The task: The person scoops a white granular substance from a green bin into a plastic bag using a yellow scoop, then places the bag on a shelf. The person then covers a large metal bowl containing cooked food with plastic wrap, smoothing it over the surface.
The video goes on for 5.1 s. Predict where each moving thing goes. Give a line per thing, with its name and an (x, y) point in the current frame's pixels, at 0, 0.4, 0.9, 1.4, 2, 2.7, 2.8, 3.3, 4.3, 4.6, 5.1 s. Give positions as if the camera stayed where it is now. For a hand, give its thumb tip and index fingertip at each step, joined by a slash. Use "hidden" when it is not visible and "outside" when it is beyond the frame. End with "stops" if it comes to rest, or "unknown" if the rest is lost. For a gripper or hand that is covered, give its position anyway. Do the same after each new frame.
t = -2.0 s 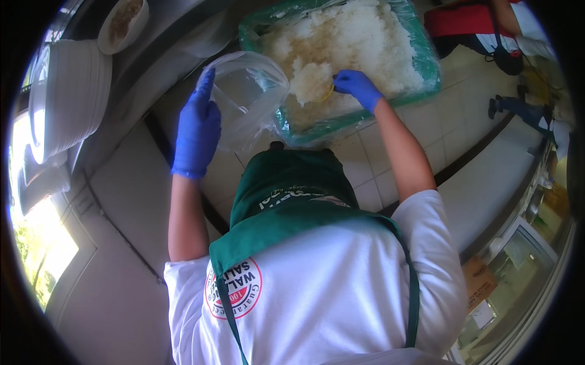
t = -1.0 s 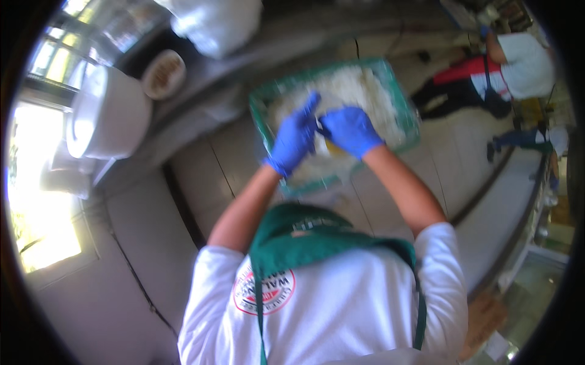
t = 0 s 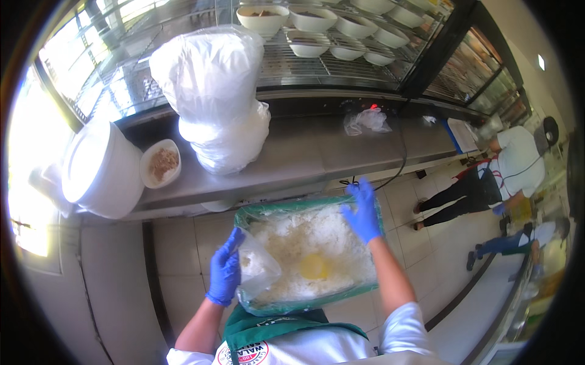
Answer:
clear plastic bag: (257, 266) (259, 263) (261, 251) (262, 252) (255, 259) (256, 258) (259, 257) (260, 250) (262, 253) (263, 256) (267, 254)
black-framed sliding glass door: (352, 44) (347, 43) (347, 29) (261, 26) (150, 53) stops
left hand: (237, 252)/(237, 229) (236, 252)/(233, 233) (249, 241)/(251, 227) (250, 244)/(255, 229) (242, 249)/(245, 229) (245, 248)/(253, 228) (249, 245)/(256, 226) (252, 243)/(257, 223) (255, 246)/(260, 224) (255, 248)/(261, 225) (256, 241)/(263, 224)
right hand: (342, 204)/(349, 188) (425, 50)/(436, 51) (442, 52)/(443, 54) (349, 17)/(353, 22) outside outside outside outside outside outside outside

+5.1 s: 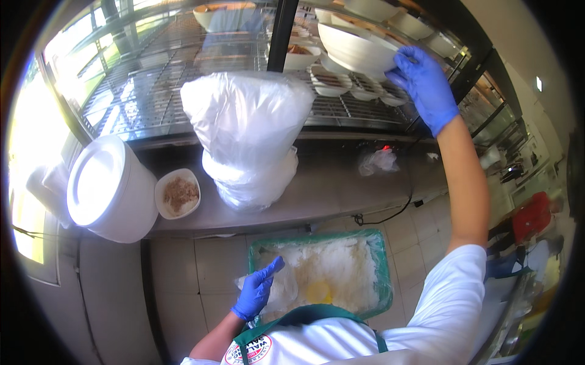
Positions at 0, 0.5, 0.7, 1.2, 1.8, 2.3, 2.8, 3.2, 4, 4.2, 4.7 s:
clear plastic bag: (282, 288) (282, 283) (285, 284) (283, 283) (287, 282) (287, 282) (293, 281) (306, 281) (299, 276) (292, 282) (277, 301)
black-framed sliding glass door: (169, 59) (169, 59) (169, 59) (169, 59) (177, 62) (270, 64) (355, 84) hidden hidden hidden hidden
white bowl of food: (358, 47) outside hidden hidden hidden hidden hidden hidden hidden hidden hidden
left hand: (271, 276)/(278, 259) (273, 273)/(280, 255) (277, 275)/(286, 255) (278, 276)/(283, 257) (283, 275)/(287, 256) (281, 272)/(285, 254) (283, 268)/(285, 254) (296, 265)/(294, 245) (266, 251)/(273, 241) (266, 254)/(266, 251) (289, 294)/(290, 294)

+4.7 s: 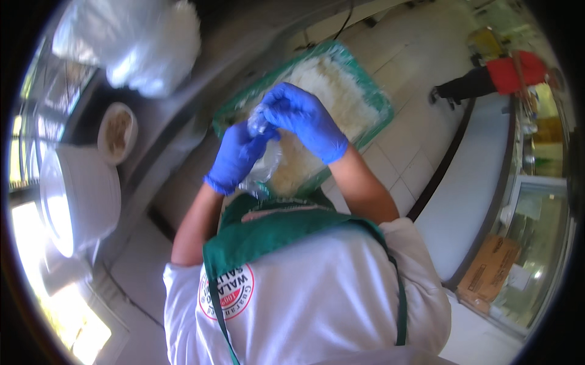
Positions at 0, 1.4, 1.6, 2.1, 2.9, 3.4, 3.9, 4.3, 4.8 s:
clear plastic bag: (263, 151) (247, 151) (263, 141) (288, 174) (332, 234) (321, 222) (305, 201) (296, 201) (354, 222)
left hand: (270, 135)/(273, 136) (253, 144)/(254, 132) (270, 147)/(270, 135) (310, 147)/(301, 144) (330, 221)/(341, 219) (323, 214)/(339, 209) (316, 176)/(320, 174) (308, 181)/(312, 180) (332, 205)/(345, 204)
right hand: (270, 115)/(264, 99) (271, 145)/(270, 137) (310, 108)/(311, 106) (299, 165)/(295, 163) (341, 224)/(349, 208) (325, 203)/(333, 192) (328, 197)/(341, 196) (316, 196)/(320, 187) (381, 241)/(387, 236)

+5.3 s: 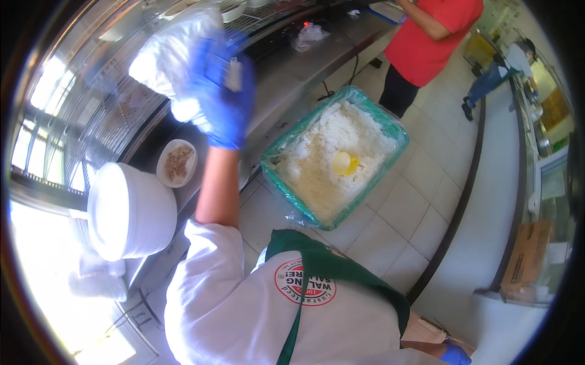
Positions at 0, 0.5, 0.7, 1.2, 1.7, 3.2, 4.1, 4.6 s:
clear plastic bag: hidden (189, 39) (176, 22) (234, 121) (317, 126) (318, 164) (292, 189) (280, 184)
left hand: (244, 63)/(232, 47) (143, 42)/(141, 40) (110, 2)/(110, 3) (354, 142)/(350, 127) (305, 163)/(298, 148) (279, 157)/(276, 146) (263, 186)/(275, 172) (250, 187)/(260, 170)
right hand: (479, 353)/(479, 355) (500, 260)/(501, 257) (497, 214)/(498, 212) (383, 121)/(382, 101) (373, 105)/(371, 105) (355, 156)/(348, 144) (352, 162)/(356, 161) (344, 160)/(343, 155)

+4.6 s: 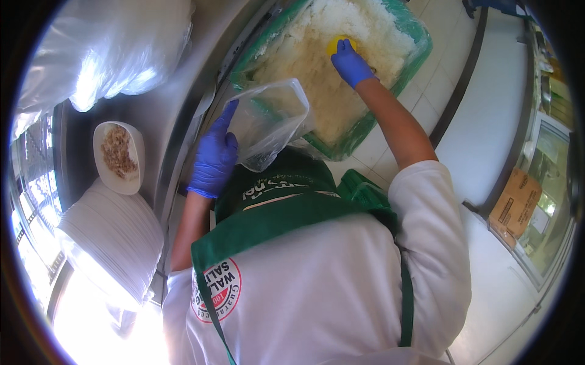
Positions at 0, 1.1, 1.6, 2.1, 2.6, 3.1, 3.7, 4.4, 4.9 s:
yellow scoop: (340, 47) (331, 101) (340, 88) (355, 75) (344, 85) (358, 82) (327, 105) (333, 94) (333, 94)
clear plastic bag: (270, 120) (265, 141) (269, 102) (339, 71) (340, 90) (340, 102) (317, 99) (329, 93) (360, 121)
left hand: (227, 138)/(234, 104) (226, 161)/(226, 126) (232, 116)/(231, 79) (313, 88)/(329, 52) (326, 85)/(335, 44) (326, 76)/(337, 43) (288, 75)/(288, 39) (265, 94)/(263, 89) (362, 126)/(364, 127)
right hand: (344, 57)/(341, 51) (329, 106)/(331, 107) (355, 83)/(353, 84) (380, 72)/(374, 72) (332, 78)/(342, 71) (357, 65)/(365, 58) (334, 68)/(325, 75) (383, 61)/(386, 65) (330, 127)/(325, 89)

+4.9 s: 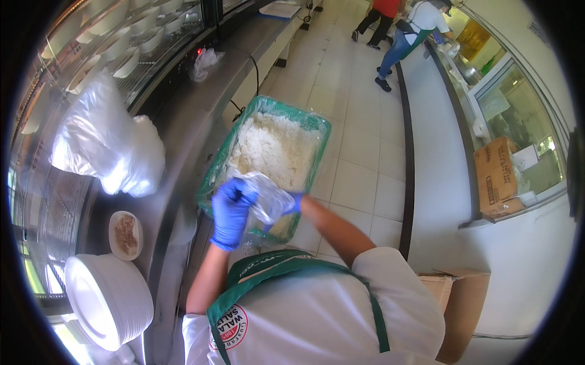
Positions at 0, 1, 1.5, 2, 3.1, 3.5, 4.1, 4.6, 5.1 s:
clear plastic bag: (265, 197) (264, 236) (267, 224) (260, 223) (259, 229) (256, 230) (256, 233) (262, 236) (436, 229)
left hand: (252, 192)/(249, 191) (259, 222)/(255, 210) (270, 207)/(267, 204) (249, 204)/(245, 204) (253, 220)/(251, 218) (249, 217)/(248, 217) (252, 221)/(250, 220) (255, 222)/(255, 218) (324, 212)/(323, 208)
right hand: (260, 214)/(246, 190) (246, 220)/(244, 206) (273, 181)/(274, 180) (256, 211)/(259, 211) (251, 220)/(252, 207) (258, 221)/(255, 214) (257, 221)/(257, 216) (261, 213)/(260, 214) (443, 255)/(443, 253)

